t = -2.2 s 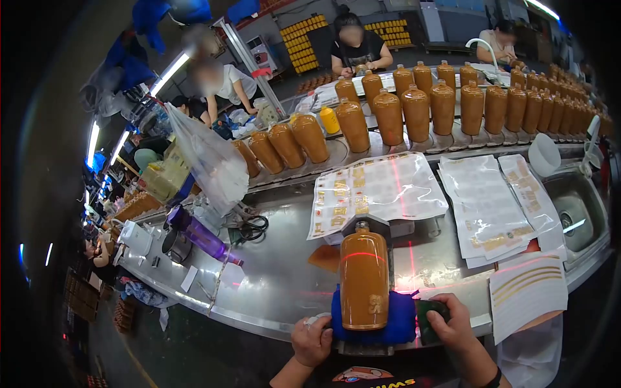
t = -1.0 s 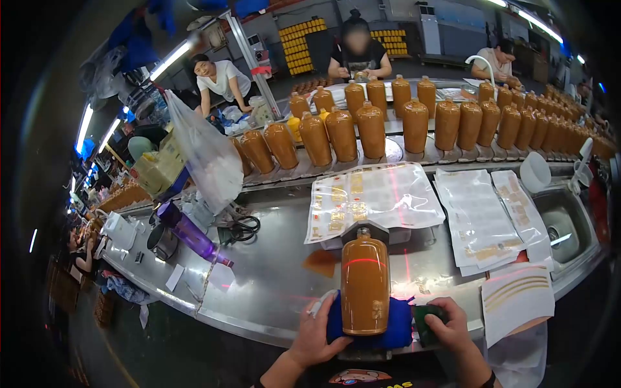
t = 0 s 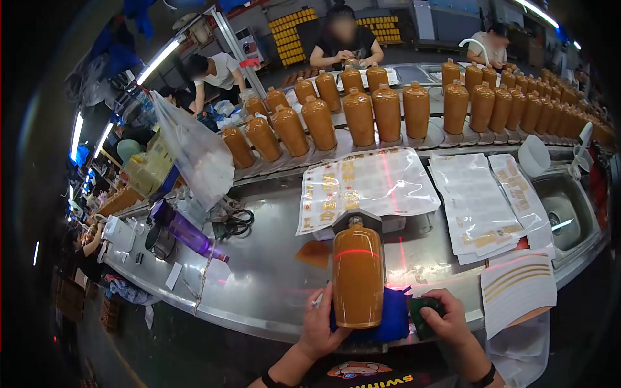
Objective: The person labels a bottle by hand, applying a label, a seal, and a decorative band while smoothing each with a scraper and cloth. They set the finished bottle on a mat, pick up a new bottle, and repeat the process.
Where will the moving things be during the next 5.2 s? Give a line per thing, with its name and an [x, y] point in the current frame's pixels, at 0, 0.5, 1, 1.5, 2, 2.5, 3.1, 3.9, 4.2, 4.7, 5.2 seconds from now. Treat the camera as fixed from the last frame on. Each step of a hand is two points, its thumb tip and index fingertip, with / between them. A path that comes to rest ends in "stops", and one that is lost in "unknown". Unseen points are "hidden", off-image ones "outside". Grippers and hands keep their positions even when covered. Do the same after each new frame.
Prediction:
left hand: [356, 323]/[327, 283] [356, 323]/[326, 283] [356, 323]/[328, 281] [355, 321]/[327, 282] [340, 318]/[317, 284] [353, 323]/[328, 289] stops
right hand: [423, 311]/[425, 298] [422, 311]/[424, 298] [425, 306]/[425, 292] [497, 217]/[485, 206] [530, 202]/[537, 204] [540, 194]/[541, 192] [478, 183]/[480, 181] stops

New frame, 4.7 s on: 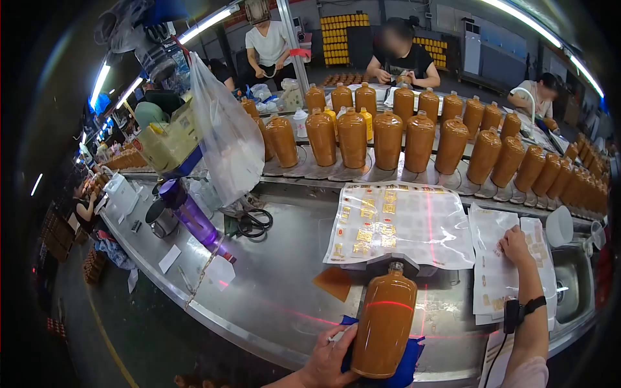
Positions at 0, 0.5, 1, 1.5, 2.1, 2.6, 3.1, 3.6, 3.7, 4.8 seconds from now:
small gold square-seal decal: hidden hidden hidden hidden [491, 272] [472, 302] [413, 355] [406, 345] [423, 341] [394, 330]
left hand: [367, 370]/[353, 327] [367, 370]/[352, 328] [366, 370]/[351, 326] [365, 367]/[353, 326] [367, 370]/[351, 328] [368, 374]/[351, 329] [380, 371]/[382, 324] [396, 347]/[394, 338] [390, 350]/[391, 333] [365, 367]/[350, 308]
right hand: [503, 242]/[506, 239] [503, 242]/[505, 239] [506, 238]/[510, 237] [512, 238]/[516, 237] [497, 267]/[504, 264] [482, 300]/[494, 296] [430, 344]/[444, 343] [417, 346]/[426, 339] [436, 335]/[444, 331] [399, 317]/[406, 311]

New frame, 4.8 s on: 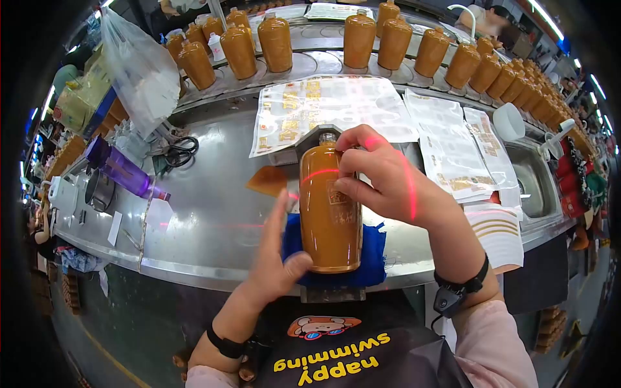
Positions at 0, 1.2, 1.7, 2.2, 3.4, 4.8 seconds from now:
small gold square-seal decal: [341, 204] [328, 194] stops
left hand: [321, 260]/[284, 193] [319, 178]/[304, 153] [320, 184]/[305, 155] [310, 181]/[300, 154] [313, 190]/[300, 159] [315, 191]/[301, 159]
right hand: [342, 186]/[348, 177] [342, 218]/[337, 177] [343, 219]/[337, 176] [346, 222]/[340, 178] [347, 225]/[351, 175] [352, 224]/[348, 177]

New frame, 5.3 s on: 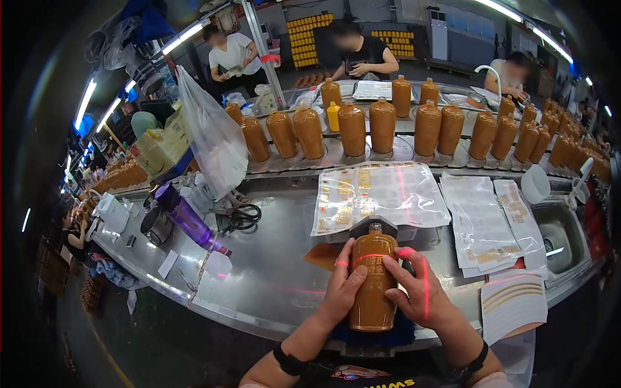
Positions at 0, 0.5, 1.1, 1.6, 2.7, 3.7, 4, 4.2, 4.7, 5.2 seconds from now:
brown ceramic bottle: [374, 280] [374, 281] [380, 284] [383, 284] [366, 276] [367, 285] [334, 299] [312, 324] outside [232, 387]
brown ceramic bottle: hidden [251, 139] [251, 139] [251, 139] [251, 139] [251, 139] [380, 129] [389, 126] [438, 147] [481, 149]
dark green scraper: hidden hidden [425, 250] [404, 245] [409, 281] hidden hidden hidden hidden hidden
small gold square-seal decal: [375, 269] [375, 269] [380, 269] [381, 273] [368, 266] hidden hidden hidden outside hidden
left hand: [362, 268]/[352, 242] [364, 268]/[353, 241] [367, 267]/[358, 242] [357, 282]/[354, 245] [360, 301]/[364, 260] [364, 234]/[372, 240] [306, 283]/[305, 275] [270, 325]/[255, 318] outside [224, 384]/[221, 386]
right hand: [387, 294]/[387, 259] [388, 293]/[388, 259] [418, 260]/[420, 236] [400, 249]/[399, 234] [408, 289]/[406, 278] [416, 157]/[404, 146] [370, 110]/[384, 105] [379, 103]/[393, 101] [453, 88]/[453, 87] [498, 79]/[502, 83]

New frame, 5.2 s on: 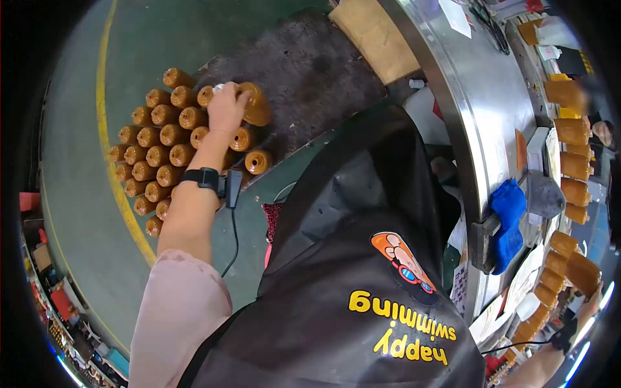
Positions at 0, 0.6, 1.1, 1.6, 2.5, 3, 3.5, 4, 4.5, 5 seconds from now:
brown ceramic bottle: [252, 104] [283, 140] [360, 167] hidden hidden hidden hidden hidden hidden hidden
brown ceramic bottle: [582, 274] [583, 281] [605, 256] [570, 244] [558, 233] [548, 225] [542, 222] [535, 220] [531, 218] [538, 221]
dark green scraper: hidden hidden [583, 302] [539, 241] hidden hidden hidden hidden hidden hidden
large gold two-character decal: hidden hidden hidden hidden [559, 166] [559, 166] [559, 166] [554, 187] [550, 203] [549, 207]
left hand: [248, 92]/[239, 91] [287, 145]/[278, 138] [410, 157]/[415, 146] [524, 251]/[565, 226] [528, 245]/[565, 246] [514, 241]/[550, 228] [511, 240]/[549, 227] stops

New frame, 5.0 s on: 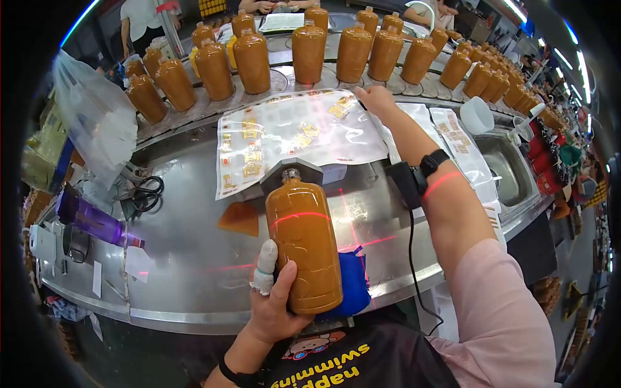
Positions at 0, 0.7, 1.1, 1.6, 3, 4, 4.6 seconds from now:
dark green scraper: hidden hidden hidden [450, 184] [332, 194] [331, 193] [349, 231]
large gold two-character decal: [343, 107] [416, 111] [433, 134] [391, 215] [306, 238] stops
left hand: [319, 303]/[297, 265] [312, 298]/[280, 259] [325, 299]/[274, 242] [329, 305]/[276, 249] [299, 251]/[267, 204] [309, 253]/[266, 205] [301, 250]/[270, 206]
right hand: [354, 91]/[362, 100] [432, 101]/[432, 106] [437, 123]/[440, 122] [424, 187]/[428, 181] [310, 199]/[318, 198] [313, 196]/[318, 193] [330, 248]/[336, 192]

